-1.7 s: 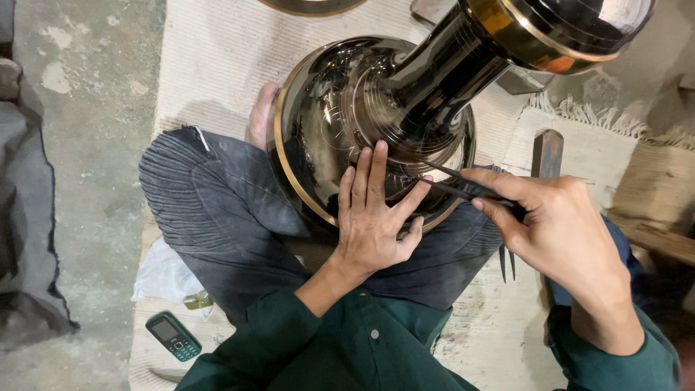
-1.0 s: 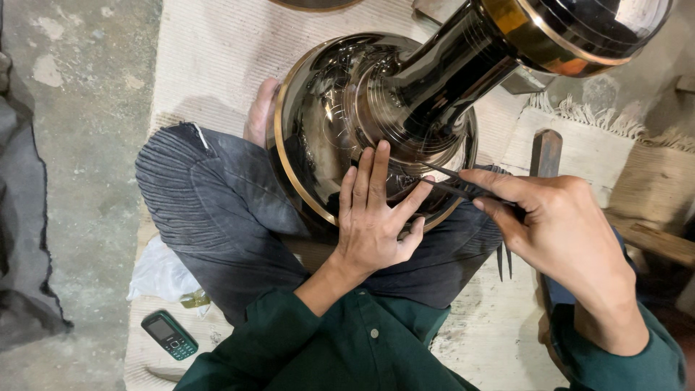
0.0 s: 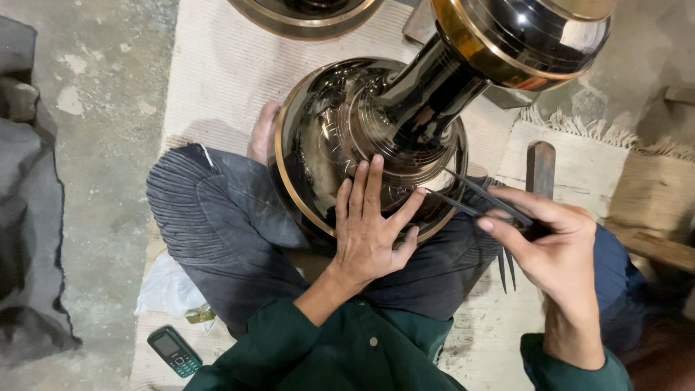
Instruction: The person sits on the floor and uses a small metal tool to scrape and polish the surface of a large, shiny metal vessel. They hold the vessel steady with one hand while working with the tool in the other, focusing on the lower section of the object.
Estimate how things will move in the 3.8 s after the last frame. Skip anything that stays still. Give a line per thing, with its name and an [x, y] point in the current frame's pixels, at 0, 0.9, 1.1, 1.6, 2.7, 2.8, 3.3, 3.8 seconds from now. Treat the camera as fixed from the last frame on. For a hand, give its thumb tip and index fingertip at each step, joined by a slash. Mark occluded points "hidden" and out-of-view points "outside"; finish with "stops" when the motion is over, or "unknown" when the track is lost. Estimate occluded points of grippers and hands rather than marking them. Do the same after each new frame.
dark metal divider compass: [486, 204] [458, 194] [458, 193] [456, 193] stops
right hand: [485, 222]/[495, 190] [459, 208]/[455, 180] [457, 208]/[454, 180] [459, 208]/[452, 180] [458, 209]/[449, 181] [457, 206]/[447, 179] [459, 210]/[448, 182] [465, 204]/[449, 175]

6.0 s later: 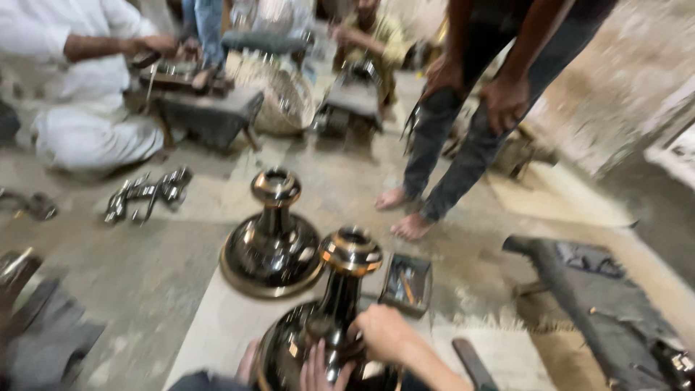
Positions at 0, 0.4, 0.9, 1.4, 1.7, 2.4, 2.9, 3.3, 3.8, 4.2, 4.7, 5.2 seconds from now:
black metal vase with gold bands: [337, 320] [339, 304] [337, 300] [341, 296] [340, 297] [336, 301] [337, 298] [334, 306] stops
dark metal divider compass: hidden [364, 326] [357, 330] [353, 339] [352, 339] [349, 338] [351, 333] [353, 336] stops
left hand: outside/[354, 364] [367, 374]/[358, 340] [355, 376]/[348, 353] [349, 374]/[337, 367] [350, 374]/[336, 366] [342, 369]/[328, 360] [352, 367]/[347, 350] [358, 358]/[350, 341] [354, 356]/[351, 343] stops
right hand: [371, 346]/[354, 337] [378, 334]/[360, 322] [376, 331]/[354, 325] [365, 336]/[359, 339] [362, 339]/[360, 341] [373, 337]/[354, 335] [366, 330]/[357, 331] [360, 335]/[362, 332] [364, 330]/[365, 326] [365, 329]/[363, 324] [364, 328]/[364, 323] [360, 324]/[364, 324]

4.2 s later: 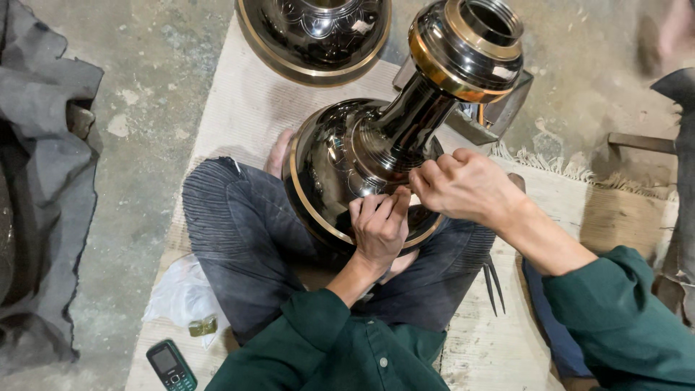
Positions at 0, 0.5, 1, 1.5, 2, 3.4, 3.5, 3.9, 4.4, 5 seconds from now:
black metal vase with gold bands: [395, 135] [395, 135] [393, 136] [393, 137] [394, 136] [384, 140] [382, 141] [384, 137] stops
dark metal divider compass: [410, 186] [412, 185] [410, 186] [410, 191] [420, 200] [400, 198] [397, 199] [393, 199] [397, 202] [408, 197]
left hand: [404, 200]/[408, 186] [404, 198]/[407, 187] [401, 200]/[406, 185] [402, 203]/[406, 191] [360, 218]/[358, 200] [357, 213]/[351, 194] stops
right hand: [429, 178]/[427, 170] [429, 176]/[430, 170] [426, 171]/[431, 172] [429, 179]/[431, 178] [427, 211]/[417, 193] [425, 210]/[401, 187] [414, 208]/[399, 190] [407, 206]/[400, 197] [411, 211]/[402, 204] [403, 215]/[421, 209]

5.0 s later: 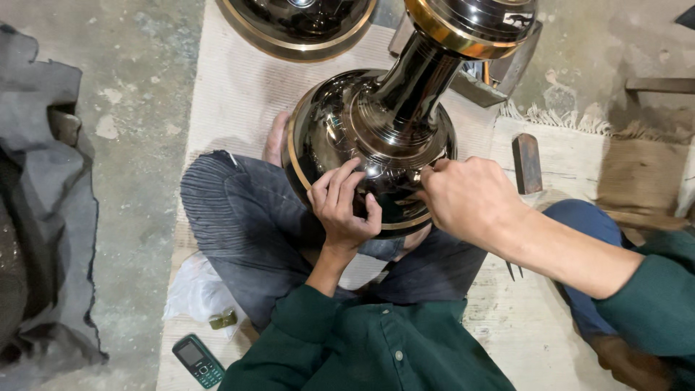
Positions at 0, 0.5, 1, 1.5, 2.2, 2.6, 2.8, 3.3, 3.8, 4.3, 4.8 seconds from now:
black metal vase with gold bands: [396, 110] [396, 109] [394, 110] [394, 111] [396, 109] [407, 113] [407, 113] [410, 106] [407, 108] [404, 114] [402, 113]
dark metal divider compass: [424, 174] hidden hidden hidden hidden hidden [481, 182] [482, 229] [468, 178] [449, 171] [444, 169]
left hand: [370, 195]/[362, 173] [371, 194]/[362, 172] [372, 193]/[363, 172] [375, 192]/[364, 172] [375, 193]/[363, 173] [377, 164]/[366, 137] [434, 108]/[384, 42] [452, 82]/[453, 29] [407, 168]/[372, 111] [414, 183]/[364, 137] [414, 182]/[364, 138]
right hand: [420, 193]/[438, 185] [451, 180]/[434, 170] [445, 163]/[445, 166] [440, 157]/[450, 160] [432, 155]/[444, 155] [454, 162]/[445, 157] [479, 206]/[467, 168] [480, 237]/[472, 218] [464, 185]/[463, 162] [450, 185]/[446, 159] [447, 182]/[442, 158]

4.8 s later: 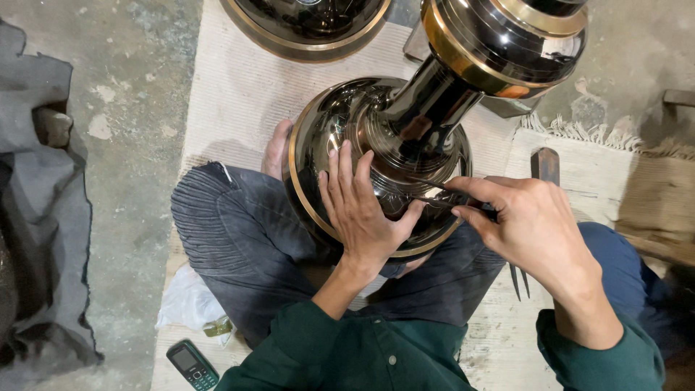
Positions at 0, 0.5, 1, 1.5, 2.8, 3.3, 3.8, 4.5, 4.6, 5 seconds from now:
dark metal divider compass: [454, 197] [451, 198] [448, 197] [431, 198] [427, 203] [435, 205] [430, 196] hidden hidden hidden
right hand: [456, 212]/[453, 184] [457, 213]/[450, 187] [455, 215]/[445, 185] [452, 204]/[423, 182] [433, 223]/[421, 206] [441, 224]/[444, 221] [458, 209]/[447, 200] [447, 185]/[464, 190] [448, 185]/[465, 191] [450, 192]/[462, 197]

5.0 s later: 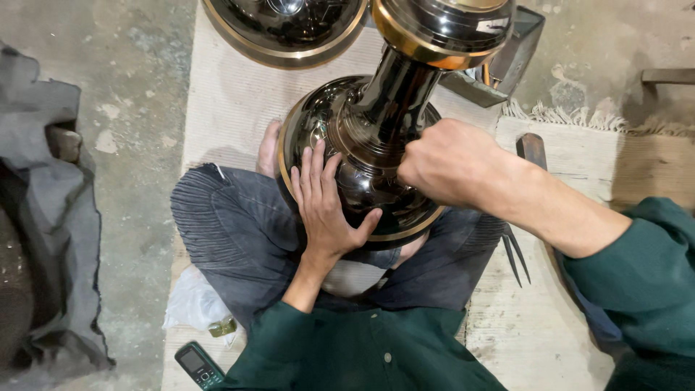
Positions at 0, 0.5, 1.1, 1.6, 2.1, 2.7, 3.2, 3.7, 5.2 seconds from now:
black metal vase with gold bands: [380, 117] [388, 121] [390, 113] [395, 113] [397, 117] [396, 115] stops
dark metal divider compass: hidden hidden [473, 197] [456, 175] [438, 175] [434, 174] [433, 176] [429, 173] [415, 185]
left hand: [383, 205]/[334, 150] [387, 186]/[337, 122] [432, 78]/[421, 12] [396, 165]/[358, 103] [407, 184]/[348, 145] [406, 184]/[349, 144] [407, 185]/[350, 145] [406, 184]/[350, 144] [387, 204]/[344, 149]
right hand: [424, 172]/[436, 175] [432, 173]/[432, 172] [482, 204]/[478, 189] [451, 190]/[449, 160] [436, 187]/[431, 162] [436, 188]/[426, 162] [434, 189]/[422, 163] [432, 187]/[416, 160] [426, 198]/[405, 185]

